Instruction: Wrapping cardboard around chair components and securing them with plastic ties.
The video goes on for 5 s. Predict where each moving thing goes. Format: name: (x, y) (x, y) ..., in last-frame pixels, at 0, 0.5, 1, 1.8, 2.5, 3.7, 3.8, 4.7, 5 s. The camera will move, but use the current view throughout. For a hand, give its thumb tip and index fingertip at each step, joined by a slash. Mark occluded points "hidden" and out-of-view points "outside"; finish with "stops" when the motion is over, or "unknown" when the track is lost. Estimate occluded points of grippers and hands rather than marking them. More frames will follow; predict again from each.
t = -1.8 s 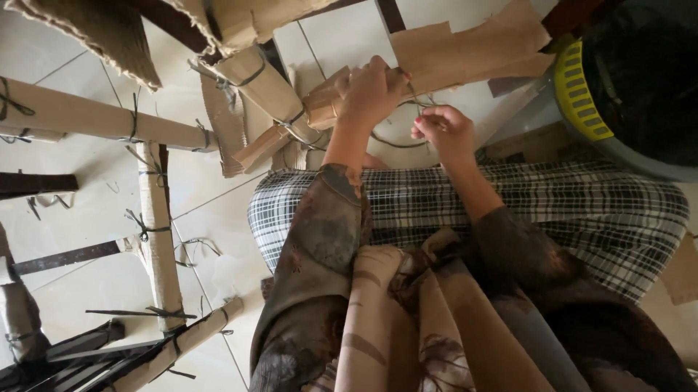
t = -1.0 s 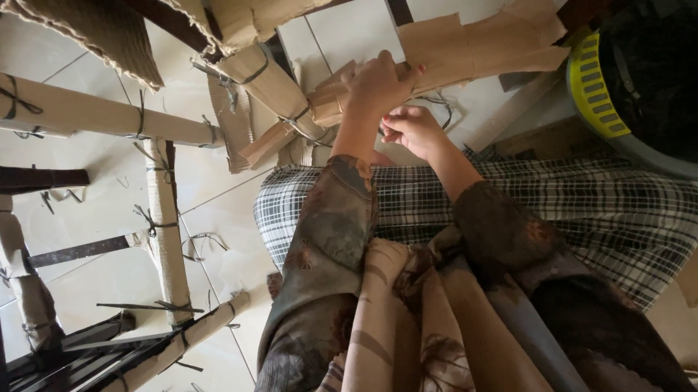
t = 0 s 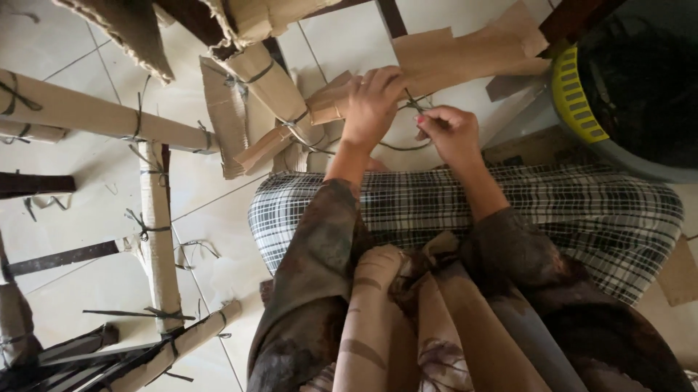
dark grey plastic tie: (413, 101) (411, 98) (407, 87) (402, 78) (398, 72) (401, 72) (402, 75) (406, 89) (404, 83)
left hand: (384, 94)/(407, 80) (406, 83)/(410, 82) (411, 89)/(406, 95) (395, 80)/(394, 89) (396, 82)/(384, 42) (380, 56)/(390, 80) (389, 68)/(383, 63) (382, 77)/(389, 83) (381, 71)/(388, 73)
right hand: (416, 118)/(417, 123) (411, 106)/(411, 113) (404, 80)/(405, 85) (416, 83)/(412, 89) (416, 79)/(404, 85) (412, 77)/(404, 82) (427, 85)/(417, 92) (425, 88)/(416, 93) (436, 108)/(426, 117)

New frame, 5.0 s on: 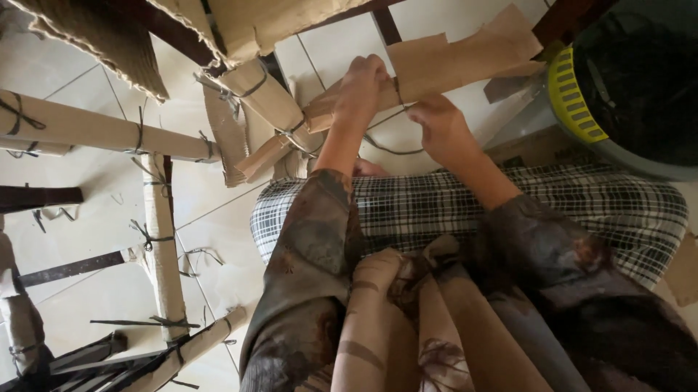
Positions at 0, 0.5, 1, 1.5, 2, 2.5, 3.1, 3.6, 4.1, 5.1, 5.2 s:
dark grey plastic tie: (397, 90) (392, 89) (395, 92) (403, 87) (398, 105) (404, 106) (393, 95) stops
left hand: (375, 79)/(382, 81) (380, 72)/(382, 81) (389, 80)/(362, 68) (399, 90)/(397, 85) (398, 94)/(399, 86) (396, 101)/(396, 98) (389, 95)/(397, 86) (381, 82)/(382, 79) (384, 104)/(382, 65) (390, 95)/(389, 88) (391, 102)/(392, 91)
right hand: (429, 115)/(419, 124) (395, 118)/(393, 119) (400, 126)/(402, 130) (407, 127)/(408, 137) (410, 129)/(409, 138) (418, 102)/(409, 100) (398, 97)/(398, 94) (396, 93)/(394, 94) (411, 98)/(413, 109) (406, 92)/(395, 102) (405, 88)/(391, 98)

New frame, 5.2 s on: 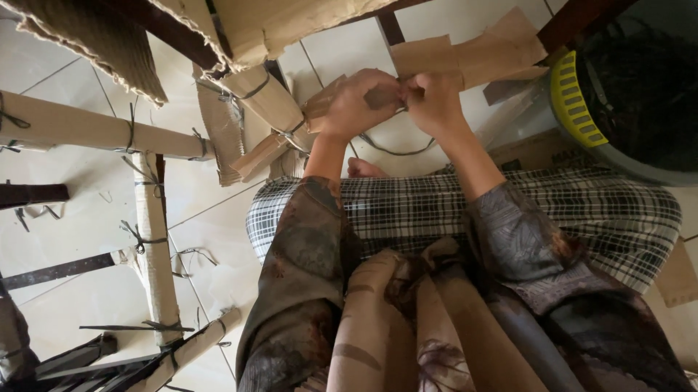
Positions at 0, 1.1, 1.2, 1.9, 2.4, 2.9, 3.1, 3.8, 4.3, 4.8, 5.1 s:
left hand: (398, 102)/(399, 91) (389, 90)/(388, 80) (389, 91)/(388, 81) (398, 96)/(389, 83) (399, 100)/(390, 65) (393, 95)/(383, 70) (390, 92)/(379, 67) (402, 101)/(402, 92) (387, 79)/(389, 86) (375, 69)/(383, 76) (385, 140)/(384, 130)
right hand: (411, 88)/(397, 97) (401, 96)/(407, 90) (402, 96)/(408, 90) (410, 93)/(400, 99) (409, 89)/(399, 99) (406, 94)/(398, 88) (418, 96)/(416, 89) (427, 95)/(423, 89) (423, 98)/(419, 95) (418, 131)/(418, 123) (414, 163)/(415, 138)

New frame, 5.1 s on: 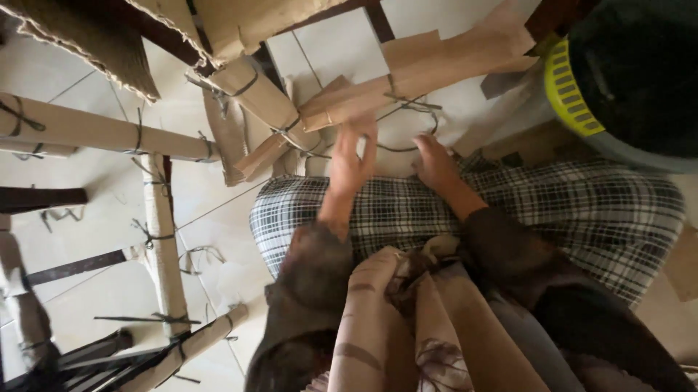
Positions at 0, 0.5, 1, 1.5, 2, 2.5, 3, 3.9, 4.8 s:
dark grey plastic tie: (397, 149) (381, 157) (375, 139) (320, 121) (321, 129) (324, 127) (325, 129) (324, 121) (324, 128)
left hand: (375, 136)/(374, 126) (399, 173)/(390, 169) (373, 160)/(376, 150) (326, 144)/(343, 137) (325, 135)/(334, 121) (332, 139)/(334, 128) (338, 143)/(328, 142) (343, 128)/(344, 127) (340, 144)/(343, 151)
right hand: (410, 160)/(411, 136) (398, 166)/(399, 163) (372, 152)/(369, 143) (322, 97)/(330, 106) (308, 103)/(311, 107) (310, 106)/(315, 106) (314, 99)/(318, 105) (313, 101)/(324, 99) (344, 132)/(330, 128)

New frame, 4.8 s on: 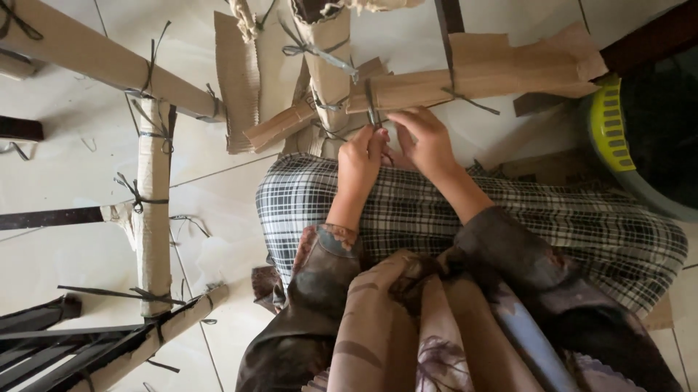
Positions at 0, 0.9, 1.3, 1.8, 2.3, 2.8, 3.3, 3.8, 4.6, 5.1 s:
dark grey plastic tie: (373, 111) (383, 114) (384, 110) (384, 112) (386, 107) (386, 96) (383, 99) (381, 104) stops
left hand: (386, 132)/(385, 141) (388, 130)/(396, 105) (399, 131)/(394, 99) (380, 107)/(371, 98) (385, 106)/(365, 83) (383, 112)/(354, 90) (387, 107)/(363, 90) (370, 107)/(373, 105) (344, 114)/(347, 120) (365, 111)/(370, 115)
right hand: (395, 120)/(383, 113) (392, 124)/(385, 122) (390, 121)/(398, 121) (390, 122)/(401, 126) (396, 106)/(396, 111) (392, 89)/(393, 104) (390, 105)/(386, 105) (386, 100)/(387, 100) (401, 112)/(402, 120) (394, 113)/(397, 120)

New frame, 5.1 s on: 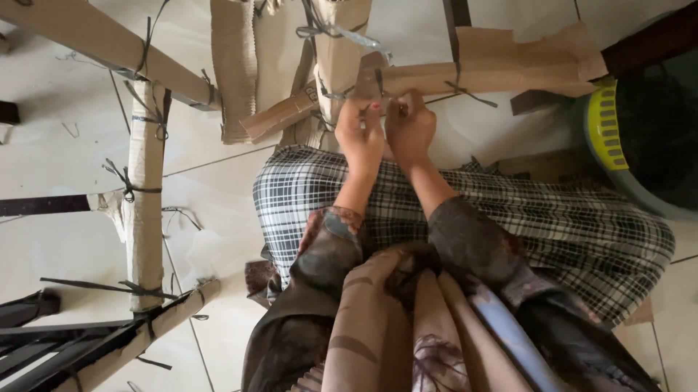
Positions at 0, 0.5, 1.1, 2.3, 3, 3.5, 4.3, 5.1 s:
left hand: (370, 101)/(376, 105) (377, 100)/(370, 97) (366, 98)/(372, 100) (389, 99)/(376, 102) (380, 100)/(363, 82) (381, 99)/(363, 88) (382, 108)/(359, 101) (365, 108)/(348, 111)
right hand: (397, 105)/(400, 112) (399, 117)/(399, 124) (400, 120)/(399, 126) (394, 87)/(388, 81) (388, 85)/(387, 82) (384, 94)/(383, 95) (386, 98)/(383, 99) (392, 88)/(398, 81)

